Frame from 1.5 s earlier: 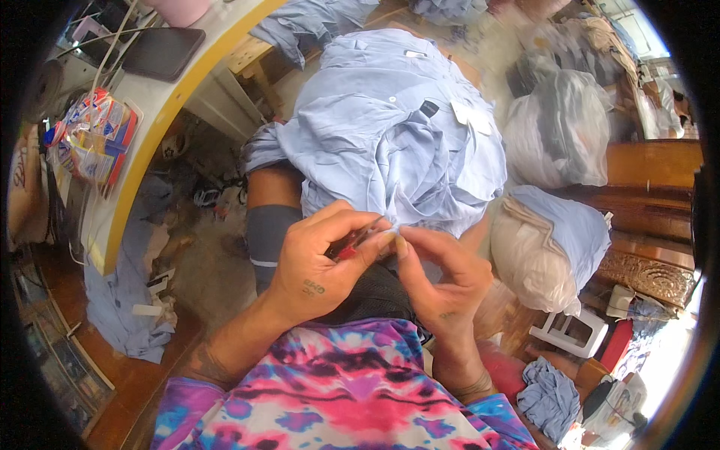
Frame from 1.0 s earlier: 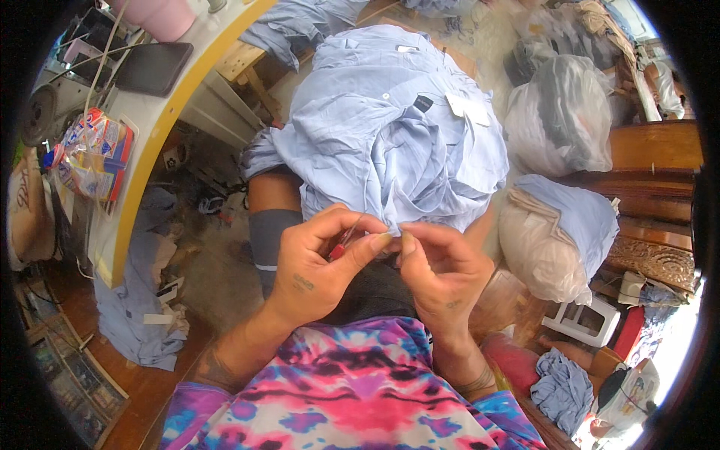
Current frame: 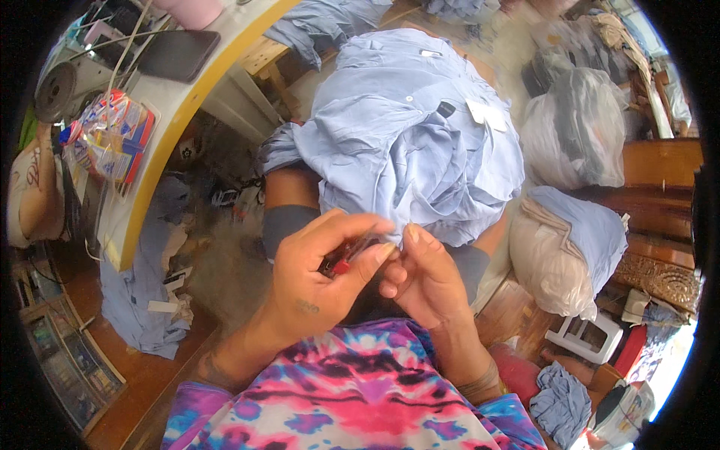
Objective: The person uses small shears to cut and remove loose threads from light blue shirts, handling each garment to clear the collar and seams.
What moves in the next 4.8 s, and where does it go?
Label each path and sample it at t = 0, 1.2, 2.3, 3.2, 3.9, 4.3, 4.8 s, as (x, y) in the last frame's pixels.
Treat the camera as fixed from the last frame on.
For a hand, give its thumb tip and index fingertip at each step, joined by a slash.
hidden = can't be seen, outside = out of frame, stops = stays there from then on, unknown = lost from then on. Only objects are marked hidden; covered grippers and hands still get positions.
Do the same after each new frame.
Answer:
small red-handled thread shears: (348, 259) (354, 279) (354, 265) (340, 252) (341, 252) (338, 249) (335, 258)
light blue button-up shirt: (409, 152) (391, 158) (383, 160) (399, 155) (404, 151) stops
left hand: (380, 252)/(382, 227) (374, 286)/(380, 256) (360, 274)/(372, 256) (377, 248)/(372, 235) (378, 254)/(378, 244) (380, 250)/(378, 241) (379, 252)/(375, 238)
right hand: (420, 226)/(393, 236) (410, 226)/(375, 229) (393, 235)/(365, 236) (397, 255)/(399, 233) (397, 252)/(404, 235) (403, 247)/(414, 232) (418, 233)/(405, 226)

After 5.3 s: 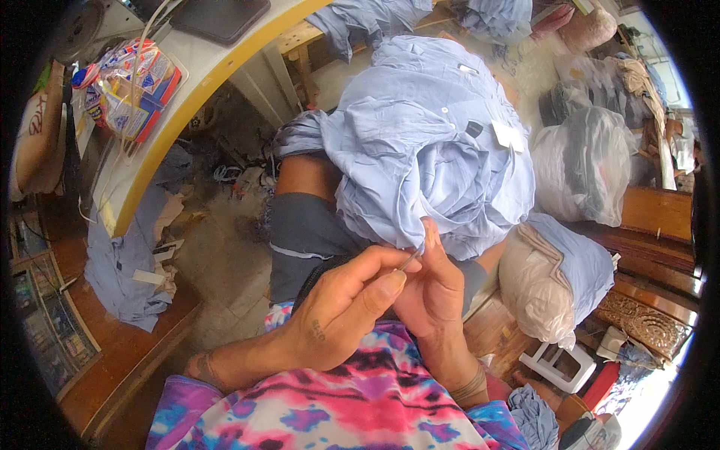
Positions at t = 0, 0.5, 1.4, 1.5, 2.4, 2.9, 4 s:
small red-handled thread shears: (401, 265) (395, 266) (393, 254) (393, 253) (365, 237) (377, 253) (368, 183)
light blue button-up shirt: (432, 162) (428, 164) (426, 161) (426, 161) (428, 160) (439, 160) (481, 164)
left hand: (393, 278)/(411, 269) (390, 275)/(406, 263) (376, 261)/(399, 266) (377, 259)/(399, 264) (395, 251)/(390, 229) (407, 259)/(403, 247) (412, 177)/(403, 165)
right hand: (430, 231)/(420, 222) (425, 229)/(416, 220) (420, 235)/(428, 226) (417, 235)/(427, 226) (425, 239)/(424, 222) (431, 245)/(425, 239) (476, 214)/(482, 204)

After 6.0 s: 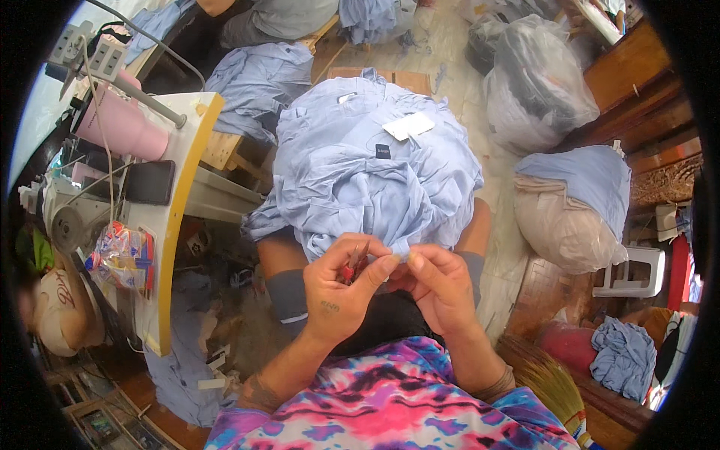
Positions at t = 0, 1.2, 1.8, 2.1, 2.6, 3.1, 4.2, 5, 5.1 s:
small red-handled thread shears: (352, 265) (378, 279) (363, 266) (333, 296) (347, 306) (338, 306) (334, 276) (349, 303) (350, 297)
light blue button-up shirt: (374, 182) (364, 188) stops
left hand: (386, 258)/(384, 253) (371, 286)/(394, 282) (344, 266)/(370, 266) (349, 302)/(349, 270) (357, 310)/(356, 276) (353, 309)/(347, 278) (357, 281)/(360, 272) (375, 294)/(370, 280) (374, 293)/(370, 277)
right hand: (417, 261)/(402, 254) (402, 261)/(390, 255) (370, 280)/(386, 266) (378, 277)/(379, 264) (376, 279)/(376, 266) (375, 281)/(371, 269) (379, 293)/(372, 289) (405, 274)/(393, 273) (405, 272)/(393, 272)

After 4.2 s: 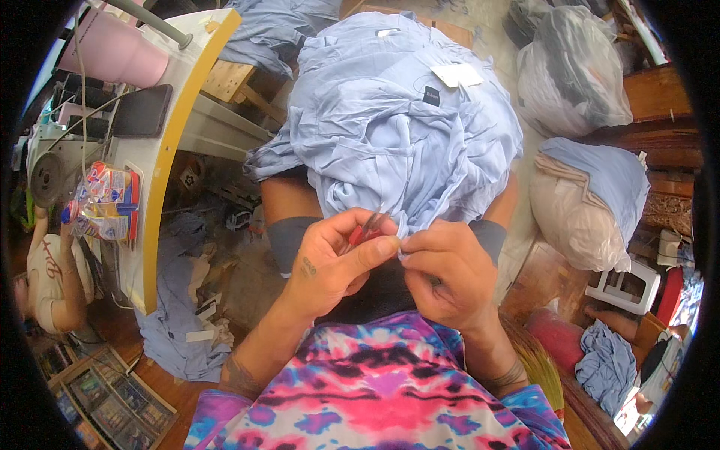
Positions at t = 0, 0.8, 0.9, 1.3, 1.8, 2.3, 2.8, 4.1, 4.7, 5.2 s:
small red-handled thread shears: (360, 234) (377, 270) (379, 263) (386, 252) (418, 247) (416, 246) (407, 257) (397, 266) (381, 285) (343, 246)
left hand: (390, 245)/(392, 232) (409, 262)/(407, 245) (408, 261)/(409, 242) (416, 252)/(412, 232) (404, 258)/(434, 260) (403, 254)/(432, 264) (397, 266)/(424, 264) (383, 271)/(420, 270) (362, 253)/(412, 279) (318, 222)/(376, 254)
right hand: (411, 261)/(408, 256) (449, 243)/(433, 239) (451, 241)/(434, 239) (445, 244)/(436, 227) (452, 231)/(434, 221) (450, 231)/(432, 226) (435, 240)/(422, 233) (425, 247)/(418, 240) (417, 254)/(415, 244) (400, 264)/(399, 257)

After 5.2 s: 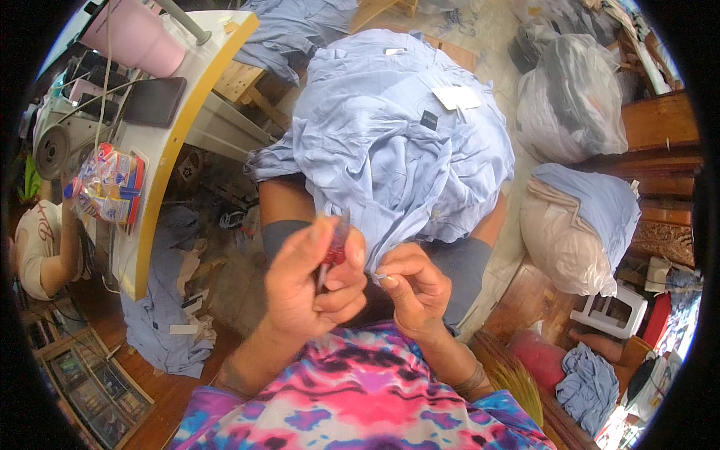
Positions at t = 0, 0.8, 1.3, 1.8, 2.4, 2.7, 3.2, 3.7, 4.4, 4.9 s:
small red-handled thread shears: (335, 247) (363, 251) (359, 265) (370, 272) (366, 235) (370, 237) (368, 241) (360, 225) (397, 252) (407, 249)
light blue button-up shirt: (398, 152) (399, 148) (408, 148) (411, 149) (411, 145) (413, 146) (412, 148) (412, 147) (402, 149) (393, 150)
left hand: (314, 224)/(364, 258) (409, 267)/(401, 260) (406, 268)/(403, 254) (411, 268)/(412, 253) (393, 242)/(398, 244) (406, 244)/(408, 242) (406, 246)/(410, 244) (394, 231)/(398, 235) (392, 259)/(412, 258) (396, 259)/(415, 263)
right hand: (386, 271)/(386, 264) (416, 264)/(420, 253) (429, 263)/(431, 249) (425, 261)/(430, 250) (434, 254)/(429, 242) (428, 252)/(422, 237) (424, 253)/(422, 240) (429, 246)/(430, 227) (437, 227)/(414, 226) (431, 229)/(410, 232)

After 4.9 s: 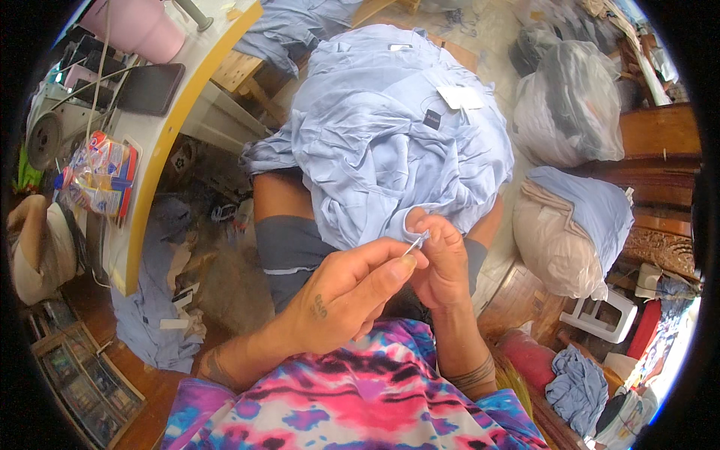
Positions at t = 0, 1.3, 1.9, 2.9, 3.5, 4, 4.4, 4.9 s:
small red-handled thread shears: (409, 250) (357, 245) (358, 243) (360, 258) (366, 256) stops
light blue button-up shirt: (398, 148) (397, 145) (398, 144) (392, 143) (384, 149) (380, 152) stops
left hand: (400, 260)/(417, 264) (382, 262)/(379, 220) (378, 254)/(379, 220) (354, 235)/(382, 250) (377, 264)/(387, 264) (377, 269)/(387, 260) (374, 266)/(384, 257) (373, 262)/(383, 255)
right hand: (434, 230)/(411, 232) (409, 237)/(400, 218) (404, 238)/(393, 223) (403, 233)/(406, 223) (430, 227)/(404, 231) (420, 224)/(388, 230) stops

